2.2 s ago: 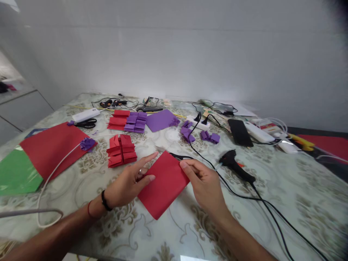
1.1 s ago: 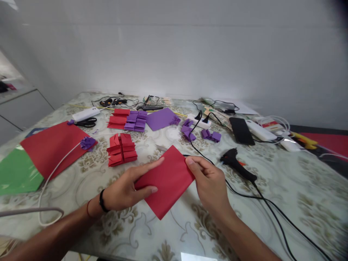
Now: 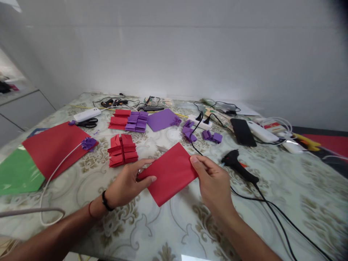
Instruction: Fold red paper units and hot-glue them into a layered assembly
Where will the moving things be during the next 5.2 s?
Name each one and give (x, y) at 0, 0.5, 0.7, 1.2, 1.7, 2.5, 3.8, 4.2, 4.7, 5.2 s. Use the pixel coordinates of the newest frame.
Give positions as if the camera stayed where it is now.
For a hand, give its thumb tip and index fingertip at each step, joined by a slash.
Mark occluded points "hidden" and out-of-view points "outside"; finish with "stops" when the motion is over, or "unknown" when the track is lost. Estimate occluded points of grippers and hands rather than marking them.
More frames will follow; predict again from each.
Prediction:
red paper sheet: (169, 174) (165, 187) (165, 190) (162, 179) (162, 180) (163, 174) (158, 165) (157, 163) (156, 159) (161, 167)
left hand: (155, 176)/(156, 162) (158, 187)/(168, 166) (158, 188)/(171, 170) (156, 180)/(165, 160) (156, 181)/(164, 161) (155, 182)/(159, 156) (151, 174)/(153, 149) (152, 171)/(150, 146) (151, 168)/(149, 145) (156, 176)/(157, 150)
right hand: (191, 156)/(185, 159) (181, 161)/(177, 165) (180, 163)/(176, 168) (180, 162)/(180, 174) (185, 159)/(179, 168) (175, 165)/(175, 176) (165, 177)/(177, 195) (166, 177)/(174, 193) (167, 173)/(173, 190) (173, 167)/(175, 179)

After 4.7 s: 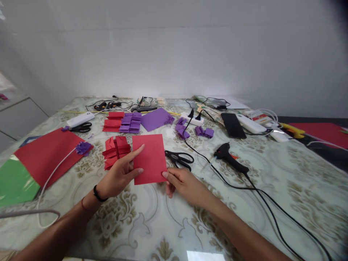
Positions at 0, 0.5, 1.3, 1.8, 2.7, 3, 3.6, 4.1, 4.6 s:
red paper sheet: (150, 159) (154, 166) (157, 189) (155, 213) (152, 195) (156, 203) (143, 178) (151, 191) (154, 205)
left hand: (145, 168)/(142, 145) (149, 175)/(150, 150) (148, 174)/(145, 171) (152, 185)/(152, 190) (147, 172)/(147, 178) (152, 181)/(155, 185) (139, 161)/(138, 166) (148, 174)/(149, 176) (150, 188)/(153, 189)
right hand: (160, 171)/(167, 187) (165, 165)/(168, 176) (165, 170)/(163, 176) (156, 189)/(155, 195) (161, 177)/(160, 180) (159, 183)/(158, 187) (173, 168)/(173, 170) (158, 177)/(158, 180) (159, 188)/(159, 191)

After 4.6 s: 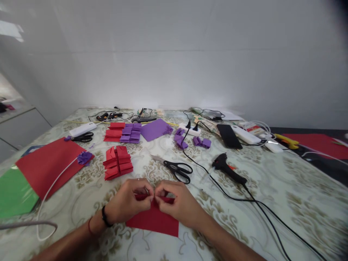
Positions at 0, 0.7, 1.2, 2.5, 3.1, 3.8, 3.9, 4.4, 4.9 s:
red paper sheet: (154, 216) (157, 211) (155, 221) (159, 206) (155, 212) (151, 202) (153, 204) (156, 203) (164, 188)
left hand: (150, 198)/(153, 199) (147, 189)/(149, 191) (147, 198)/(150, 199) (141, 189)/(143, 191) (153, 193)/(155, 196) (148, 186)/(149, 190) (150, 188)/(152, 191) (143, 189)/(146, 192) (138, 168)/(137, 165)
right hand: (159, 198)/(159, 202) (163, 193)/(163, 195) (161, 201)/(160, 202) (166, 192)/(165, 193) (162, 196)/(161, 198) (164, 185)/(161, 185) (161, 187)/(160, 192) (165, 190)/(165, 193) (170, 175)/(172, 178)

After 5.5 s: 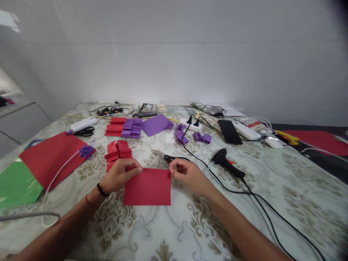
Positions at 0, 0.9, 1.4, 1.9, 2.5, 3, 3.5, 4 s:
red paper sheet: (148, 186) (141, 191) (157, 209) (166, 217) (164, 229) (165, 229) (165, 229) (163, 201)
left hand: (143, 169)/(142, 174) (138, 163)/(151, 160) (143, 173)/(146, 175) (148, 183)/(148, 187) (156, 192)/(151, 201) (156, 189)/(152, 199) (155, 187)/(150, 198) (147, 181)/(154, 169)
right hand: (170, 173)/(172, 173) (160, 184)/(166, 194) (163, 176)/(167, 190) (160, 186)/(165, 194) (154, 198)/(156, 202) (155, 194)/(158, 200) (155, 193)/(158, 198) (164, 178)/(165, 182)

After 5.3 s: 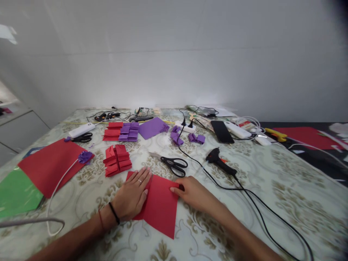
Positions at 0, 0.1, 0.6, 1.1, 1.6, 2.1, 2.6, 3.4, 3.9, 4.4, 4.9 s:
red paper sheet: (161, 204) (161, 205) (162, 205) (163, 204) (163, 205) (165, 207) (167, 208) (176, 204) (171, 197) (151, 168) (153, 188)
red paper piece: hidden hidden (136, 193) (135, 195) (136, 195) (136, 193) (136, 194) (134, 198) (88, 202) stops
left hand: (146, 189)/(154, 174) (146, 190)/(154, 174) (145, 190)/(153, 174) (143, 200)/(153, 180) (144, 201)/(153, 181) (143, 201)/(152, 182) (143, 202)/(152, 181) (144, 211)/(151, 186) (103, 214)/(107, 190) (146, 169)/(146, 154) (147, 176)/(151, 168)
right hand: (173, 188)/(178, 196) (173, 188)/(179, 197) (171, 194)/(179, 202) (174, 196)/(180, 205) (172, 205)/(182, 217) (173, 209)/(181, 225) (173, 222)/(180, 236) (181, 222)/(190, 232) (181, 207)/(178, 203) (163, 183)/(155, 177) (164, 196)/(154, 186)

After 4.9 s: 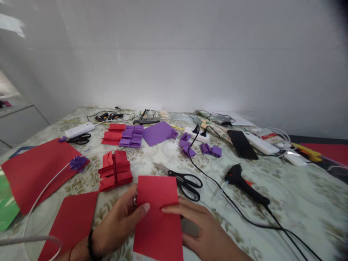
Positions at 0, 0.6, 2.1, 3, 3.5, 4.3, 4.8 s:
red paper sheet: (158, 216) (161, 208) (161, 215) (163, 223) (164, 226) (166, 221) (165, 226)
left hand: (151, 200)/(156, 185) (142, 242)/(159, 206) (151, 214)/(155, 194) (154, 219)/(162, 202) (155, 220)/(164, 205) (149, 205)/(156, 185) (156, 219)/(165, 202)
right hand: (171, 229)/(159, 213) (173, 211)/(173, 224) (169, 209)/(170, 215) (172, 206)/(177, 228) (174, 206)/(182, 226) (179, 202)/(184, 222) (177, 209)/(184, 231)

